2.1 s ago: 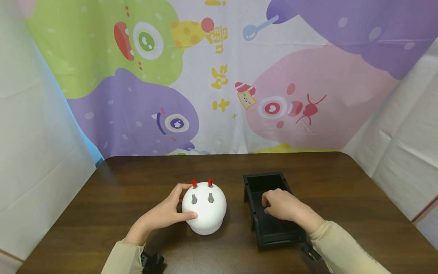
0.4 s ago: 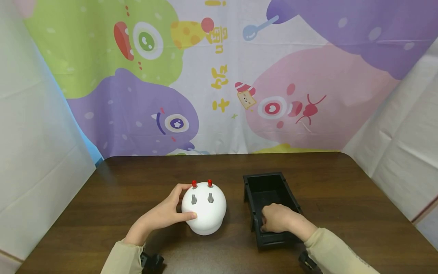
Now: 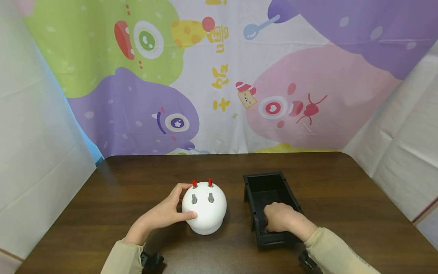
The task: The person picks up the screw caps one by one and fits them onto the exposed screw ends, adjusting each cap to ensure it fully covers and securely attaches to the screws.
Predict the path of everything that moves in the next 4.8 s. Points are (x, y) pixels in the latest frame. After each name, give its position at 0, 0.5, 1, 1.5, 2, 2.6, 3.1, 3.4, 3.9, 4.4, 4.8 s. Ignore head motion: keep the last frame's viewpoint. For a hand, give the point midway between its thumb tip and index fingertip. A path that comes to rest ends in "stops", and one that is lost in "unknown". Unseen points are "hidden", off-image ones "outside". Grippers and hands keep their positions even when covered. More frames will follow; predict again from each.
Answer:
right hand: (264, 224) (267, 224) (269, 220) (268, 222) (268, 223) (266, 218) (258, 214) (256, 207) (255, 200) (255, 196) (255, 194)

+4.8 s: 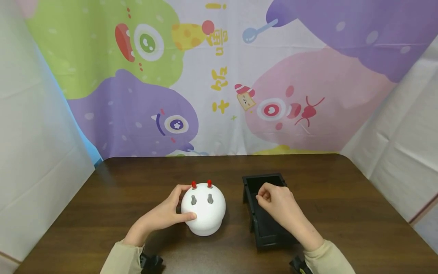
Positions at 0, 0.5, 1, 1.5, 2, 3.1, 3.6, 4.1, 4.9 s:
small red screw cap: hidden (256, 196) (254, 195) (244, 193) (237, 194) (216, 194) (207, 196) (202, 194) (195, 195)
right hand: (254, 194) (252, 192) (249, 191) (240, 188) (233, 189) (212, 193) (205, 193) (199, 192) (194, 191)

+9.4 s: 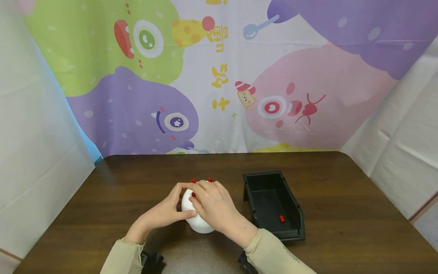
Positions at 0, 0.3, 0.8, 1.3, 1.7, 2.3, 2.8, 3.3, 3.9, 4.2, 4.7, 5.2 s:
right hand: (188, 189) (188, 189) (196, 189) (205, 191) (216, 187) (228, 180) (235, 182) (241, 183) (248, 189) (249, 191) (253, 194) (258, 208)

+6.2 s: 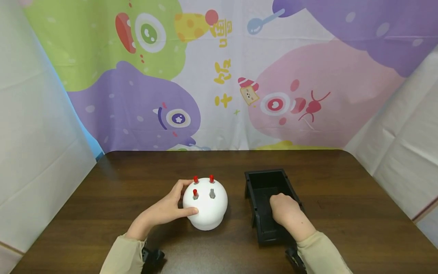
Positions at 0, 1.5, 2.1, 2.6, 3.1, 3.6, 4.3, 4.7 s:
small red screw cap: hidden hidden hidden hidden hidden hidden (259, 189) (251, 184)
right hand: (271, 205) (268, 205) (269, 203) (267, 201) (264, 199) (261, 194) (255, 187) (247, 180)

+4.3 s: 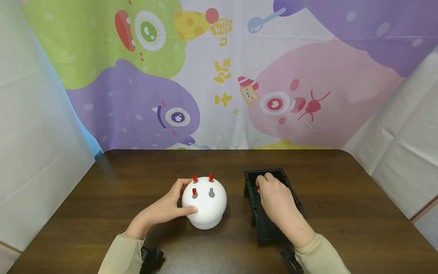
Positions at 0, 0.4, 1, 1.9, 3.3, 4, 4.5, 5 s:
small red screw cap: (259, 188) (250, 183) (237, 183) (221, 185) (214, 184) (212, 186) stops
right hand: (254, 187) (247, 180) (233, 182) (217, 184) (209, 184) (207, 185) stops

